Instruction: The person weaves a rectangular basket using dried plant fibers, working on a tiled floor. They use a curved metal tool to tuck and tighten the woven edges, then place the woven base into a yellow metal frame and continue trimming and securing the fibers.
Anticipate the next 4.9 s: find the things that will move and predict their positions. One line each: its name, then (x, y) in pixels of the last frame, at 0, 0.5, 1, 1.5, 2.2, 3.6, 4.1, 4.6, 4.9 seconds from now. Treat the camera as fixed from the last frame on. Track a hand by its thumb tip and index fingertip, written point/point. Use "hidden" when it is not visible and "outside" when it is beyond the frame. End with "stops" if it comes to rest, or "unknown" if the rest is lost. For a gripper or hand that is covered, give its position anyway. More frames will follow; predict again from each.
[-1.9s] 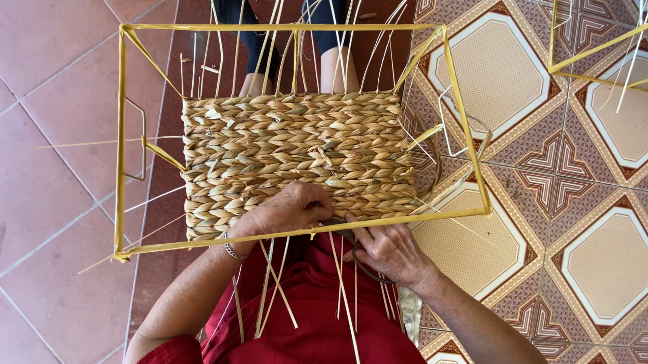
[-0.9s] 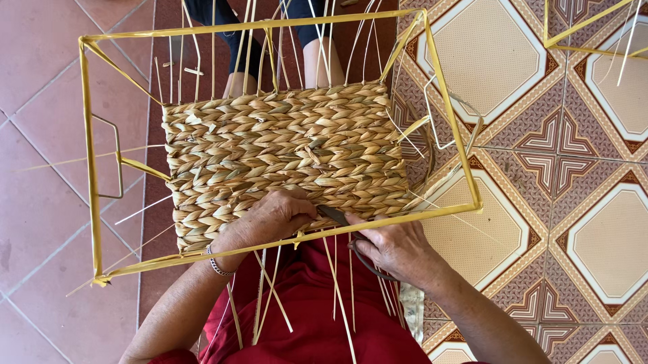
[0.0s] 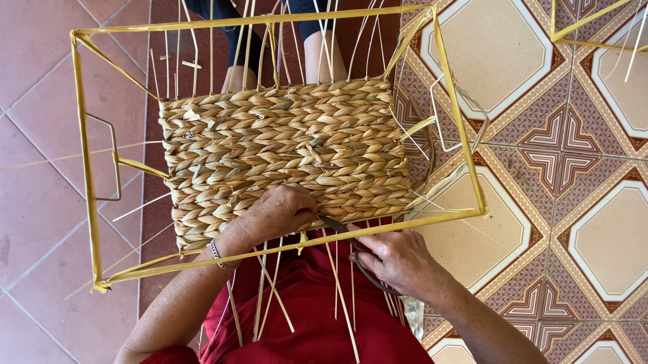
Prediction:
woven basket with yellow frame: (283, 160) (282, 158) (280, 162) (283, 160) (283, 165) (286, 165) (282, 163) (282, 169) (278, 172)
dark metal scissors: (355, 243) (347, 238) (364, 233) (360, 233) (355, 234) (313, 223) (316, 219) (316, 220) (307, 199)
left hand: (314, 216)/(313, 213) (310, 206)/(315, 199) (317, 209)/(323, 203) (316, 208)/(318, 206) (219, 220)/(223, 211) (264, 213)/(262, 208) (244, 248)/(237, 231) (240, 243)/(234, 231) (239, 210)/(232, 201)
right hand: (356, 261)/(352, 232) (368, 245)/(350, 215) (365, 260)/(365, 219) (364, 258)/(361, 225) (365, 252)/(356, 217) (319, 240)/(300, 212) (323, 229)/(307, 211) (327, 237)/(306, 204) (322, 222)/(300, 183)

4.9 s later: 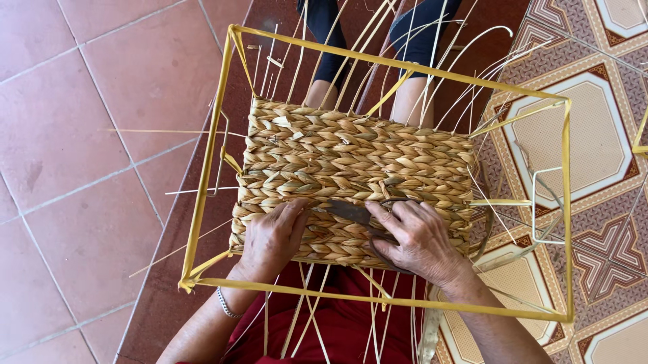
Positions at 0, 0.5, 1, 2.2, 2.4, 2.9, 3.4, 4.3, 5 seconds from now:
dark metal scissors: (369, 219) (354, 213) (374, 213) (355, 217) (348, 217) (347, 220) (343, 219) (365, 207) (351, 202)
left hand: (306, 213)/(303, 202) (313, 203)/(307, 200) (264, 205)/(267, 205) (299, 215)/(295, 213) (299, 215)/(294, 212) (299, 215)/(294, 212) (297, 215)/(293, 211) (273, 208)/(275, 192) (299, 204)/(298, 201)
right hand: (375, 245)/(369, 203) (359, 239)/(350, 198) (374, 240)/(375, 198) (357, 246)/(348, 199) (350, 246)/(341, 199) (352, 244)/(343, 204) (342, 246)/(334, 202) (365, 235)/(362, 190) (351, 228)/(347, 186)

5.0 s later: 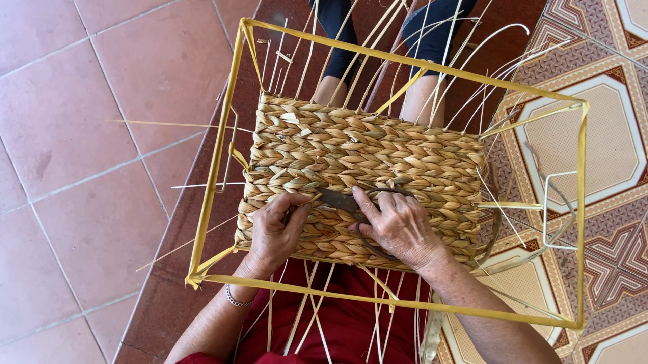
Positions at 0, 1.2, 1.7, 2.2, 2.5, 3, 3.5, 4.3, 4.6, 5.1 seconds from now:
dark metal scissors: (358, 205) (365, 211) (339, 192) (319, 192) (316, 193) (321, 195) (316, 193) (321, 195) (315, 194) (312, 194)
left hand: (307, 206)/(305, 202) (284, 253)/(287, 259) (211, 228)/(204, 211) (270, 187)/(276, 177) (267, 188)/(274, 177) (269, 188)/(275, 175) (267, 188)/(273, 176) (250, 193)/(238, 180) (274, 192)/(271, 178) (272, 187)/(265, 183)
right hand: (358, 231)/(356, 189) (363, 227)/(362, 187) (341, 219)/(336, 175) (317, 219)/(315, 176) (317, 215)/(312, 174) (321, 220)/(314, 176) (316, 215)/(310, 173) (327, 220)/(316, 178) (325, 218)/(311, 178) (320, 213)/(309, 177)

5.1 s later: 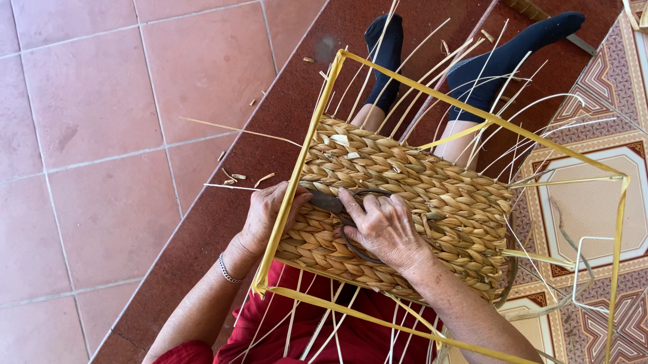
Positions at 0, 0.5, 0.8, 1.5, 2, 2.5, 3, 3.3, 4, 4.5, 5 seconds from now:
dark metal scissors: (342, 208) (367, 205) (362, 205) (348, 211) (333, 203) (322, 206) (354, 189) (344, 190) (348, 202) (382, 189) (377, 190)
left hand: (308, 196)/(302, 191) (288, 201)/(296, 182) (296, 196)/(300, 185) (288, 199)/(287, 190) (275, 196)/(276, 192) (277, 200)/(278, 195) (283, 162)/(287, 156) (297, 158)/(307, 158) (300, 158)/(307, 159) (308, 161)/(311, 158) (326, 160)/(328, 150)
right hand: (346, 228)/(343, 191) (363, 230)/(366, 187) (360, 233)/(357, 189) (349, 233)/(347, 193) (334, 224)/(327, 185) (328, 213)/(319, 187) (355, 210)/(356, 178) (344, 210)/(341, 179) (341, 214)/(345, 184) (378, 213)/(390, 174) (375, 209)/(381, 182)

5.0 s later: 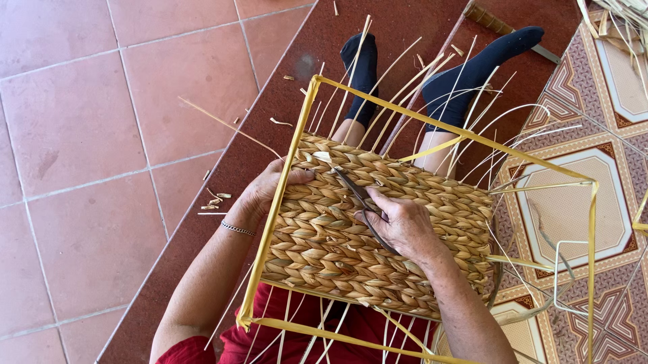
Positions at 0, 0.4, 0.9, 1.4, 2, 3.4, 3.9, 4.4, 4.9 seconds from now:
dark metal scissors: (362, 200) (380, 197) (368, 201) (366, 203) (362, 205) (352, 198) (348, 199) (347, 201) (358, 201)
left hand: (311, 174)/(313, 163) (310, 175)/(318, 157) (309, 174)/(316, 157) (308, 177)/(314, 155) (310, 178)/(314, 157) (312, 159)/(318, 157) (317, 160)/(319, 153) stops
right hand: (361, 219)/(366, 192) (378, 217)/(380, 183) (369, 223)/(367, 193) (366, 221)/(366, 194) (364, 218)/(365, 190) (350, 214)/(353, 184) (348, 216)/(350, 188) (347, 214)/(349, 186) (354, 218)/(355, 191)

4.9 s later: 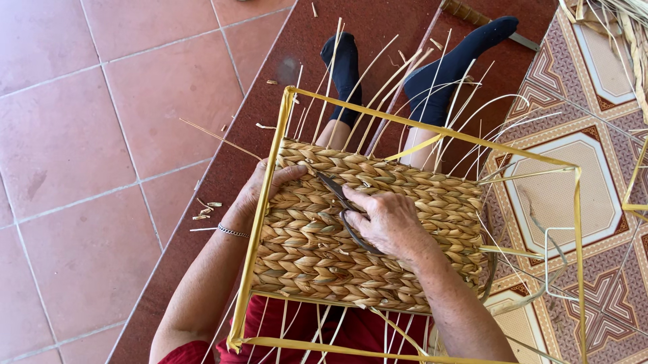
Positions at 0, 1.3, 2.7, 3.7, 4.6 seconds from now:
dark metal scissors: (348, 202) (349, 198) (367, 202) stops
left hand: (306, 167)/(308, 158) (307, 168)/(308, 159) (297, 167)/(303, 164) (320, 170)/(327, 162) (335, 172)/(332, 172)
right hand: (345, 219)/(345, 192) (348, 212)/(347, 186) (361, 229)/(372, 186) (363, 227)/(367, 190) (358, 220)/(362, 185)

